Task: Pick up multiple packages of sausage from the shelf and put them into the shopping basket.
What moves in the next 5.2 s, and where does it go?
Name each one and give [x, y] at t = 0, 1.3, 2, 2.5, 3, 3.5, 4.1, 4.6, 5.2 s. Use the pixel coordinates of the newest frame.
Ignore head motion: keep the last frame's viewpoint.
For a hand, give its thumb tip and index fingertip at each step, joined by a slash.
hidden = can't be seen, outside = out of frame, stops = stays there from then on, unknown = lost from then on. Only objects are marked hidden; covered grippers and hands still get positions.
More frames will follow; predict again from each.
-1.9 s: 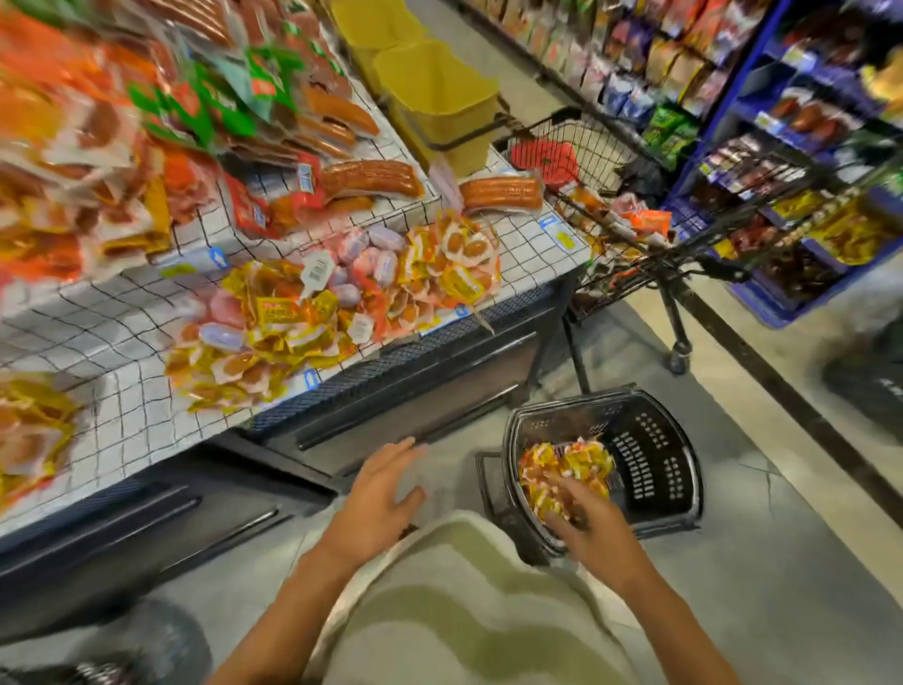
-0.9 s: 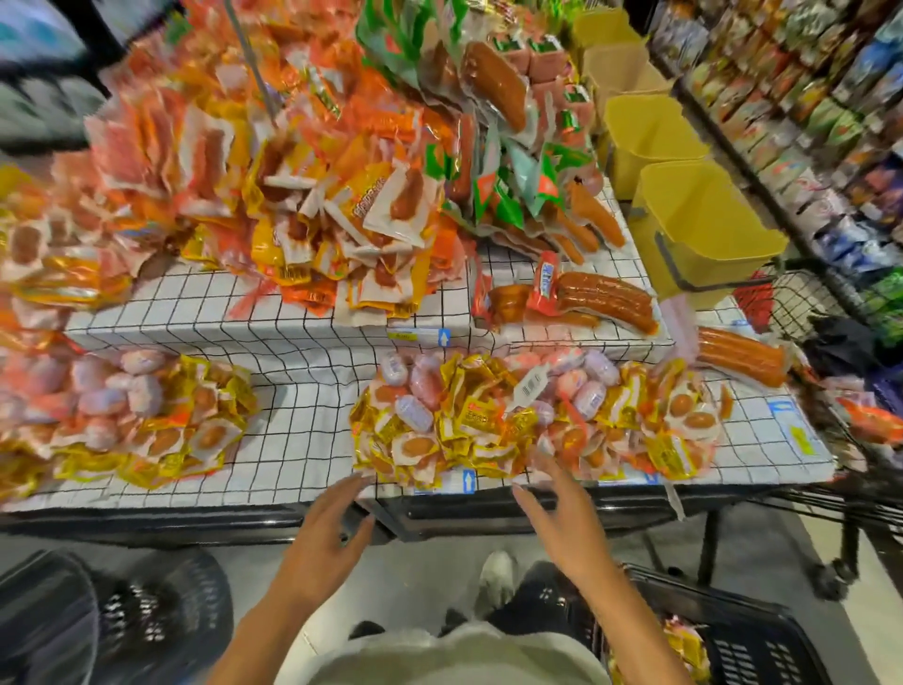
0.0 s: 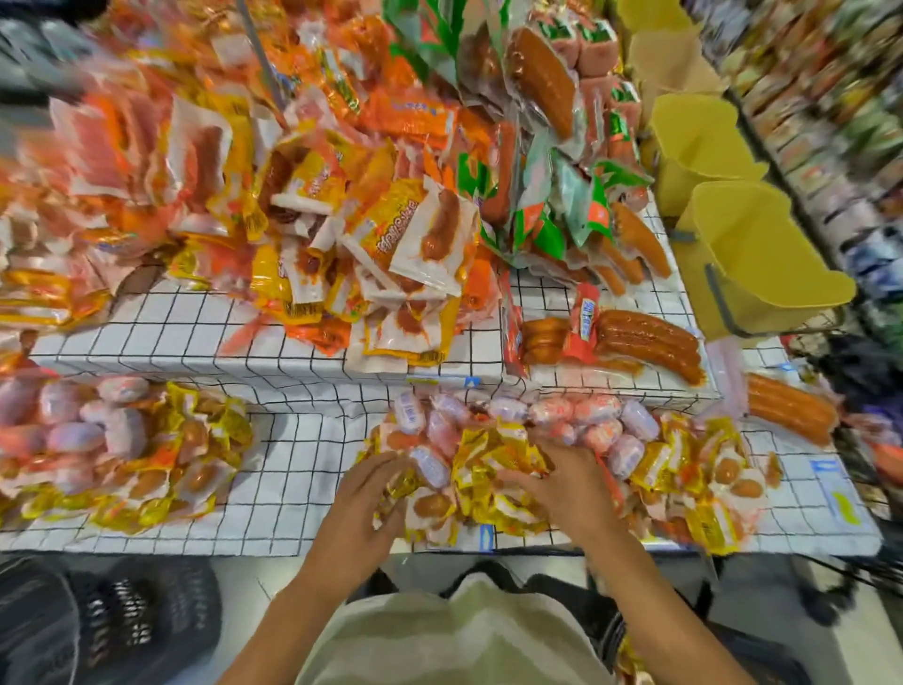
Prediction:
net bag of yellow sausage packets: [497, 473] [276, 489] [278, 496] [256, 489] [234, 512] [234, 515] [201, 512] [239, 616] outside
net bag of yellow sausage packets: [420, 497] [420, 497] [399, 479] [367, 450] [310, 444] [303, 443] [321, 437] [432, 578] outside
left hand: [401, 503]/[412, 461] [266, 511]/[276, 493] [273, 511]/[289, 488] [252, 509]/[257, 504] [242, 516]/[251, 494] [241, 516]/[250, 494] [198, 533]/[206, 519] [228, 631]/[239, 596] outside
right hand: [496, 472]/[518, 438] [410, 551]/[441, 539] [385, 488]/[426, 503] [350, 472]/[352, 463] [307, 476]/[339, 441] [289, 457]/[308, 448] [323, 438]/[343, 421] [452, 634]/[459, 575] outside

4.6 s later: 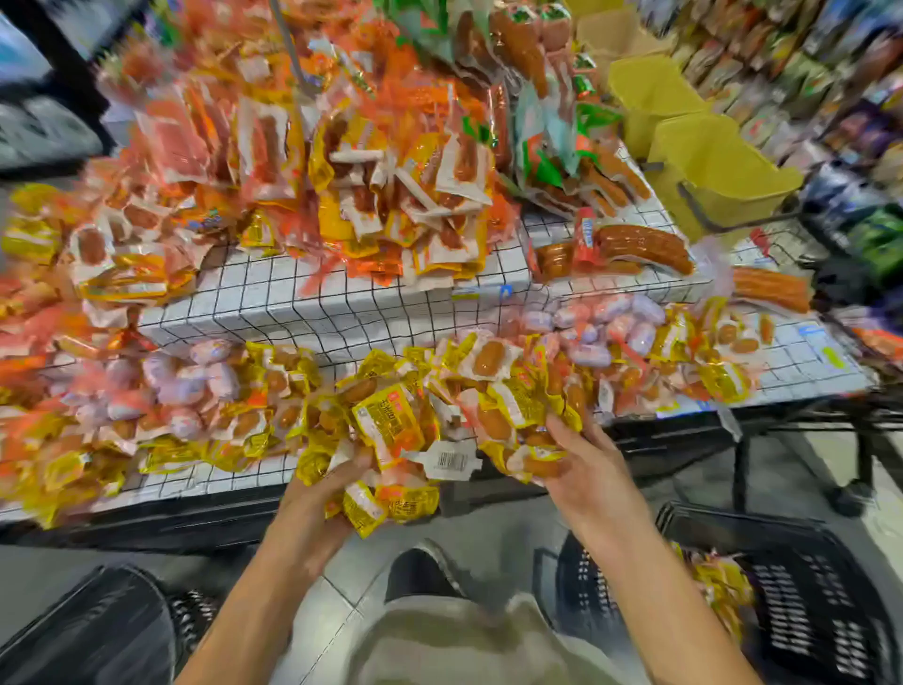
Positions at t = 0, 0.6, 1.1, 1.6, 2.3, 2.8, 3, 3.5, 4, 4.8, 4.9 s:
net bag of yellow sausage packets: [374, 441] [719, 612] [825, 642] [767, 601] [735, 603] [729, 608] [738, 605] stops
net bag of yellow sausage packets: [511, 403] outside outside [863, 677] [776, 618] [769, 623] [787, 622] [787, 622] hidden hidden hidden
left hand: [366, 458]/[367, 436] [702, 623]/[692, 579] [816, 656]/[797, 615] [758, 613]/[746, 592] [734, 609]/[727, 599] [707, 632]/[697, 603] [712, 630]/[706, 602] [788, 615]/[782, 576] outside/[755, 654] [456, 684]/[435, 625] [458, 671]/[437, 614]
right hand: [538, 419]/[533, 388] outside outside outside/[872, 684] [796, 629]/[792, 622] [759, 647]/[764, 638] [781, 656]/[772, 643] [890, 672]/[874, 641] outside outside/[649, 637] [652, 676]/[637, 615]

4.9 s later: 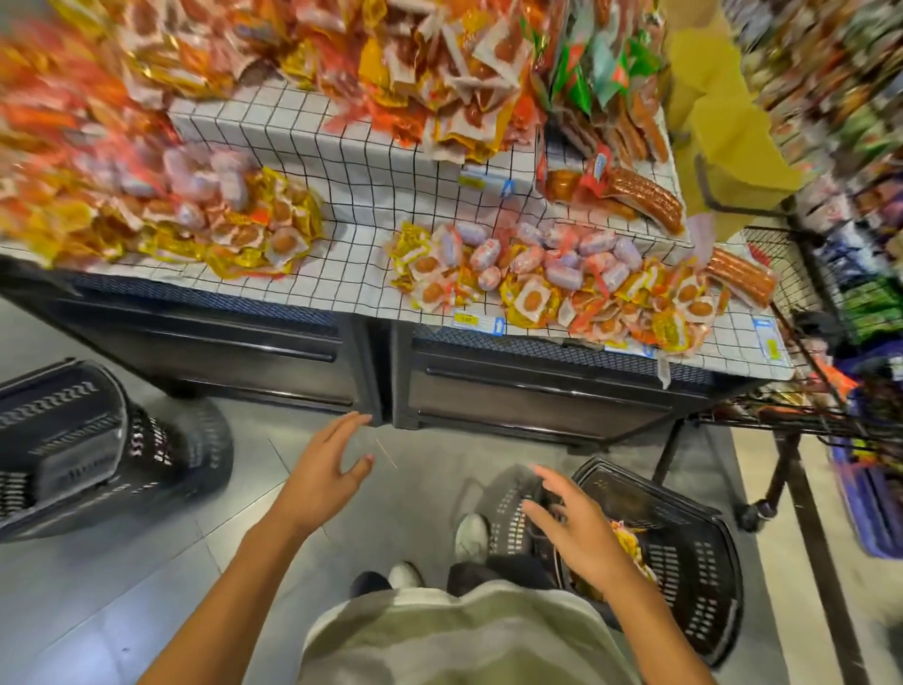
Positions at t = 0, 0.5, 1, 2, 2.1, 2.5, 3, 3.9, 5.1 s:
net bag of pink mini sausages: [529, 250] [529, 250] [529, 250] [520, 223] [516, 230] [513, 253] [515, 252] [503, 209] outside
net bag of pink mini sausages: [593, 258] [593, 258] [593, 258] [593, 258] [593, 258] [593, 258] [599, 257] [583, 203] [34, 401]
left hand: [371, 457]/[367, 416] [400, 376]/[399, 343] [456, 295]/[462, 266] [530, 200]/[542, 182] [524, 203]/[537, 188] [518, 215]/[534, 226] [517, 215]/[536, 226] [483, 165]/[509, 177] outside
right hand: [525, 504]/[529, 467] [539, 349]/[542, 326] [549, 243]/[563, 240] [533, 175]/[532, 161] [530, 179]/[525, 171] [607, 249]/[607, 227] [586, 267]/[587, 262] [606, 155]/[595, 175] outside/[1, 388]

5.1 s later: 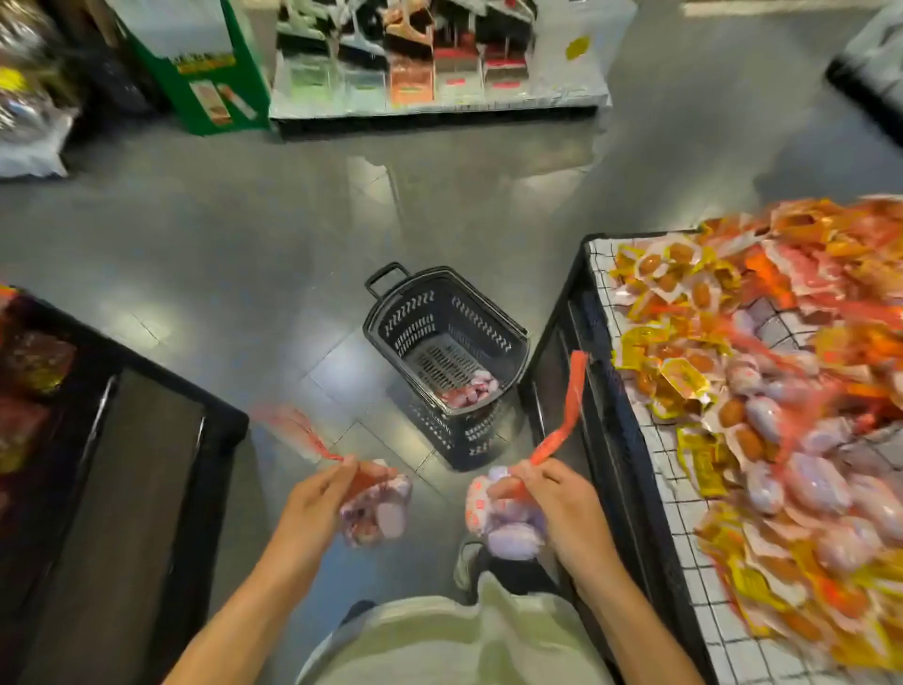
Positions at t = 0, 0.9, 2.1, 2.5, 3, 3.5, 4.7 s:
net bag of pink mini sausages: [372, 503] [417, 297] [445, 378] [443, 372] stops
net bag of pink mini sausages: [505, 513] [492, 315] [465, 374] stops
left hand: [356, 461]/[388, 478] [405, 288]/[426, 291] [441, 368]/[444, 368] [441, 361]/[442, 358] [426, 359]/[428, 354] [406, 294]/[410, 290] [597, 438]/[628, 427]
right hand: [523, 471]/[510, 491] [500, 291]/[494, 301] [463, 362]/[459, 356] [476, 360]/[469, 352] [475, 357]/[473, 353] [454, 305]/[453, 300] [630, 608]/[682, 615]

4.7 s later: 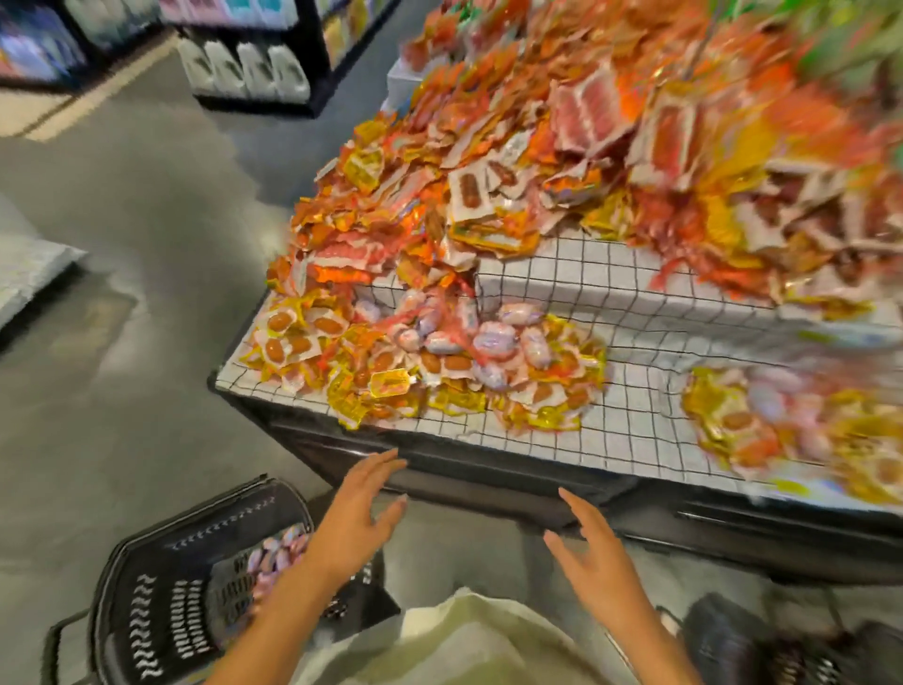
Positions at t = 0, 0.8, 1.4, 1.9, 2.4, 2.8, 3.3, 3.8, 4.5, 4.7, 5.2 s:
net bag of yellow sausage packets: hidden [884, 442] [884, 442] [884, 442] [875, 432] outside outside [899, 453] outside outside outside
left hand: [409, 499]/[410, 461] [634, 468]/[648, 443] [697, 439]/[711, 410] [726, 443]/[725, 411] [771, 438]/[789, 414] outside outside outside/[840, 440] outside/[897, 453] outside/[898, 444] outside
right hand: [551, 535]/[562, 491] [773, 589]/[798, 564] [874, 549]/outside [896, 455]/outside [882, 436]/[888, 432] outside outside outside outside outside outside

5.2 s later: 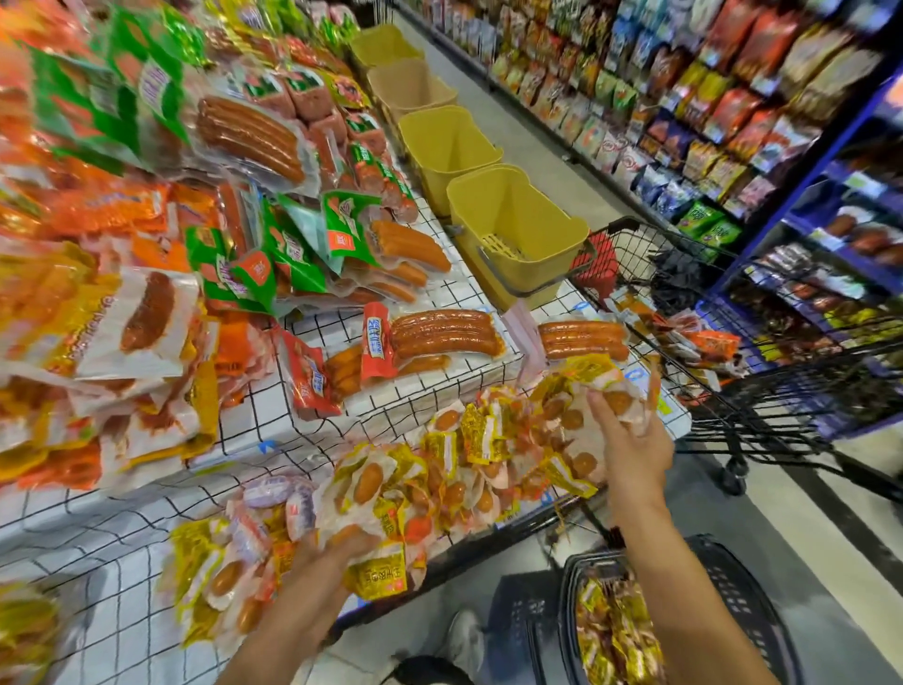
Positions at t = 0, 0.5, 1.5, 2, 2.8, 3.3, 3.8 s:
net bag of yellow sausage packets: [375, 516] [373, 534] [713, 681] [643, 606] [628, 610] [619, 612] [619, 612]
net bag of yellow sausage packets: [590, 421] [623, 585] outside [683, 681] [648, 662] stops
left hand: [383, 548]/[365, 511] [371, 579]/[355, 521] outside/[697, 656] [636, 616]/[643, 600] [606, 622]/[609, 609] [670, 665]/[678, 634] outside
right hand: [593, 393]/[607, 391] [687, 587]/[689, 560] outside [700, 675]/[695, 678] [639, 684]/outside outside outside

